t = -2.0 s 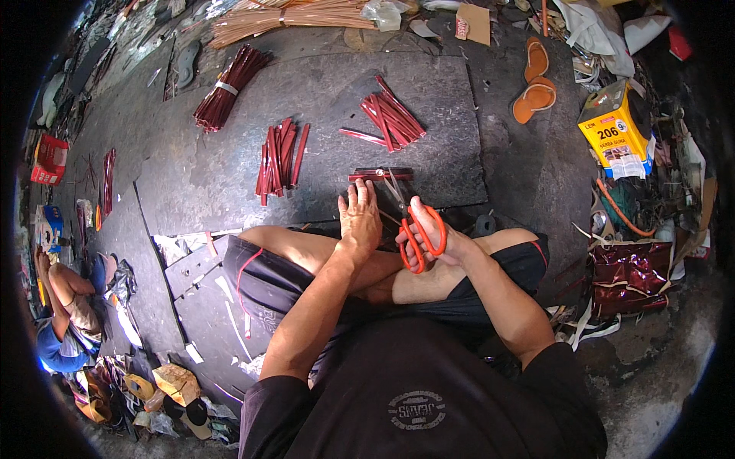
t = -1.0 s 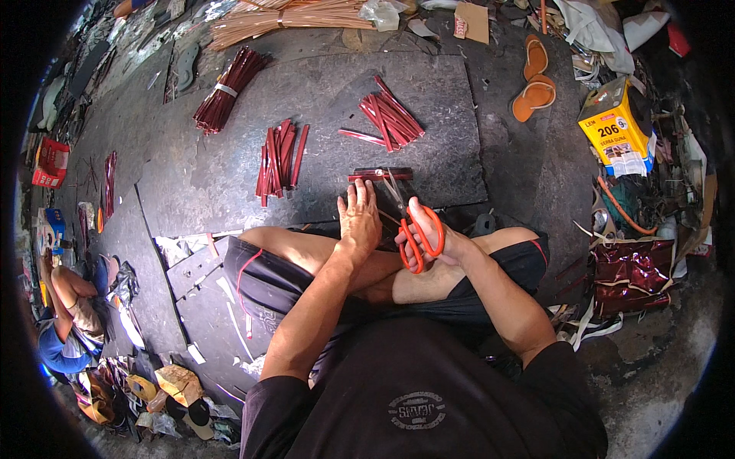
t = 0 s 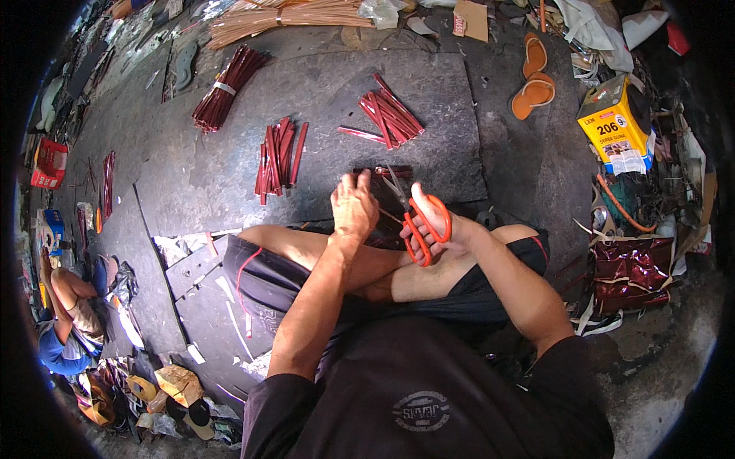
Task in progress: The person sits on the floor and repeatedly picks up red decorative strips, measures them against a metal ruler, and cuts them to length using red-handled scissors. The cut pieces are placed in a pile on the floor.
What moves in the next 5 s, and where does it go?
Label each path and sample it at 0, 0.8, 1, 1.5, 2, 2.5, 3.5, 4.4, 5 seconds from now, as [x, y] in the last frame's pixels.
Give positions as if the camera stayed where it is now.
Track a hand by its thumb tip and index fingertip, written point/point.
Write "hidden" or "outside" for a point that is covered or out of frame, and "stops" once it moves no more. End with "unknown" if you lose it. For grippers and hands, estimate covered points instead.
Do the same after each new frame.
red-handled scissors: [416, 216] [421, 200] [422, 191] [419, 184] [418, 208] [422, 207] [430, 216] [426, 212] [419, 219]
left hand: [367, 198]/[363, 171] [365, 175]/[358, 170] [370, 177]/[365, 172] [374, 181]/[372, 176] [376, 179]/[370, 173] [371, 171]/[370, 165] [378, 179]/[373, 177] [372, 184]/[363, 180] [373, 185]/[363, 181]
right hand: [420, 185]/[409, 238] [421, 175]/[425, 227] [420, 167]/[429, 223] [408, 168]/[423, 216] [411, 193]/[418, 230] [437, 173]/[407, 231] [441, 182]/[427, 245] [440, 184]/[422, 237] [428, 194]/[414, 247]

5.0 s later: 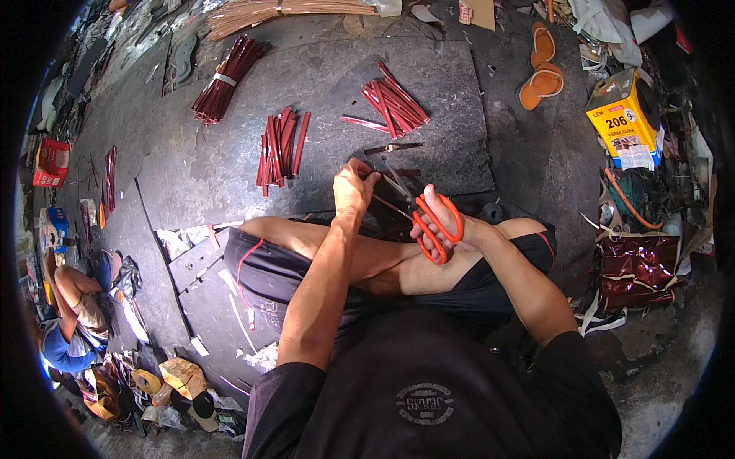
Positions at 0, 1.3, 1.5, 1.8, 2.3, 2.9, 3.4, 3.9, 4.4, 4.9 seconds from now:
red-handled scissors: [424, 211] [417, 211] [418, 206] [422, 193] [417, 206] [418, 205] [517, 166] [532, 188] [528, 194] [528, 194]
left hand: [377, 176]/[367, 171] [382, 177]/[370, 172] [380, 177]/[369, 172] [378, 177]/[375, 173] [377, 173]/[373, 172] [376, 176]/[369, 174] [369, 178]/[361, 164] [211, 349]/[210, 349] [273, 352]/[262, 355] [266, 347]/[252, 350]
right hand: [434, 185]/[419, 239] [417, 184]/[415, 237] [424, 173]/[417, 234] [422, 153]/[421, 224] [409, 175]/[416, 230] [422, 171]/[412, 232] [500, 147]/[496, 163] [527, 189]/[538, 188] [484, 132]/[492, 118] [457, 164]/[470, 141]

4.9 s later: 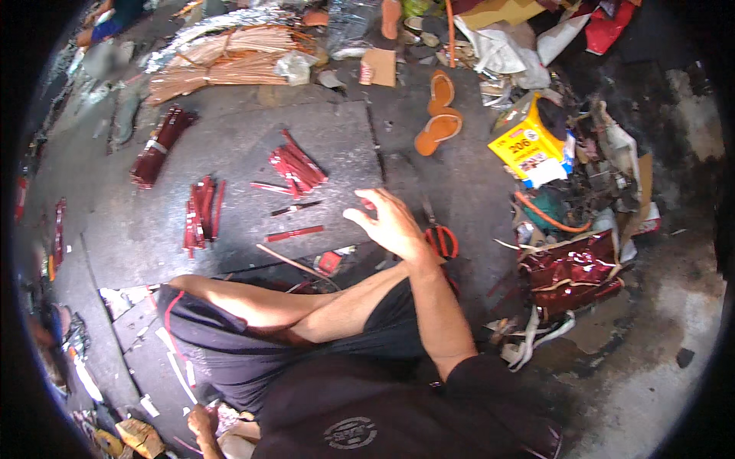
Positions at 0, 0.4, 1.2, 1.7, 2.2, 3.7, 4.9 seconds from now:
left hand: [213, 410]/[201, 414] [215, 409]/[208, 407] [222, 410]/[215, 412] [205, 401]/[197, 402] [213, 400]/[207, 398] [202, 396]/[197, 397] [170, 348]/[167, 339]
right hand: [348, 215]/[361, 193] [340, 222]/[351, 199] [345, 220]/[356, 199] [347, 220]/[357, 198] [345, 225]/[356, 202] [344, 228]/[355, 204] [324, 233]/[317, 218]

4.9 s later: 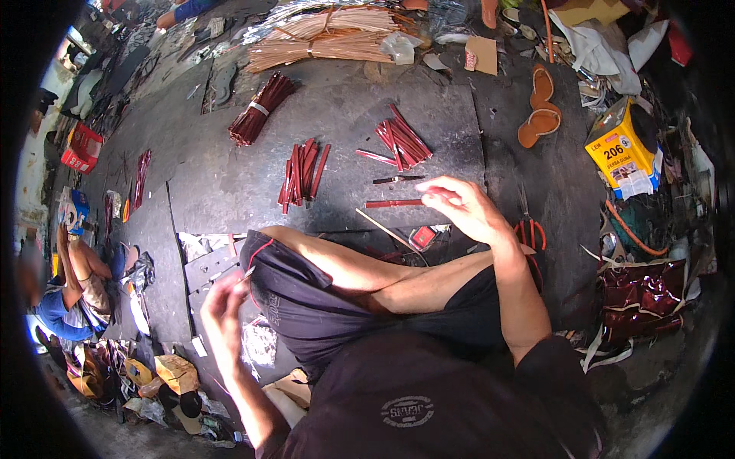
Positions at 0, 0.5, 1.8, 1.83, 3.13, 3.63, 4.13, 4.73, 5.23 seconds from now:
red decorative strip: [394, 203] [394, 203] [394, 203] [394, 203] hidden [397, 204] [402, 185] [405, 207] [406, 211]
small metal buckle: [249, 273] [409, 197] [395, 228] [395, 228] [409, 185] [446, 171] [421, 213] [404, 217] [404, 221]
left hand: [245, 290]/[244, 281] [396, 201]/[401, 192] [387, 230]/[402, 236] [386, 229]/[402, 236] [402, 190]/[409, 189] [378, 207]/[377, 193] [387, 203]/[389, 195] [386, 222]/[390, 206] [391, 231]/[396, 212]
right hand: [429, 204]/[424, 189] [419, 205]/[417, 198] [412, 248]/[410, 224] [413, 247]/[410, 225] [417, 195]/[421, 182] [447, 182]/[448, 175] [435, 220]/[435, 212] [416, 228]/[416, 218] [417, 231]/[417, 221]

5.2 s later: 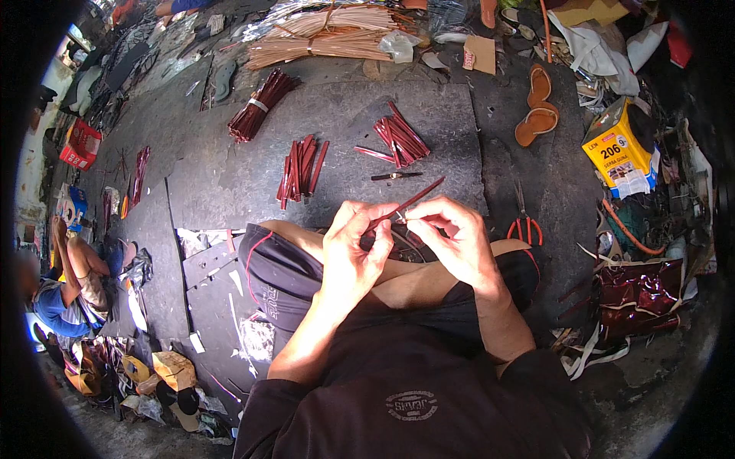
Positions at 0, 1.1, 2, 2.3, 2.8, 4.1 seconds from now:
red decorative strip: [403, 207] [399, 212] [396, 216] [393, 217] [390, 218] [395, 224]
small metal buckle: [401, 216] [396, 223] [394, 226] [392, 226] [391, 228] hidden
left hand: [388, 226]/[393, 207] [394, 231]/[392, 211] [394, 234]/[391, 213] [394, 237]/[390, 216] [388, 233]/[382, 223] [391, 242]/[389, 220]
right hand: [414, 226]/[413, 216] [411, 231]/[411, 221] [407, 231]/[404, 221] [407, 228]/[403, 219] [406, 236]/[402, 223] [406, 239]/[403, 228]

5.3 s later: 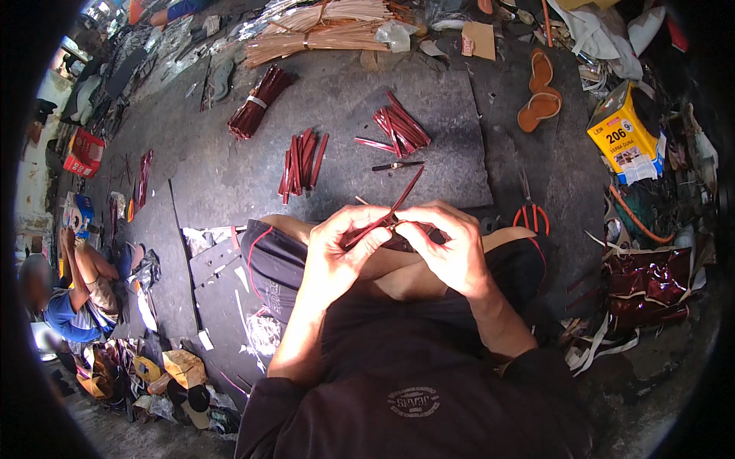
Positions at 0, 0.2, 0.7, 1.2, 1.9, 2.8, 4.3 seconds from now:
red decorative strip: [392, 212] [390, 220] [396, 237] [397, 238] [400, 239] [408, 236] [398, 250]
small metal buckle: [392, 225] [389, 231] [395, 244] [395, 244] [397, 245] [404, 248] [397, 259]
left hand: [389, 235]/[386, 213] [384, 239]/[386, 218] [387, 249]/[390, 229] [384, 252]/[387, 233] [389, 256]/[384, 239] [395, 254]/[395, 239] [387, 269]/[387, 253]
right hand: [404, 229]/[404, 215] [402, 237]/[404, 216] [409, 252]/[410, 233] [408, 253]/[411, 237] [416, 248]/[436, 222] [411, 257]/[415, 242] [413, 269]/[408, 252]

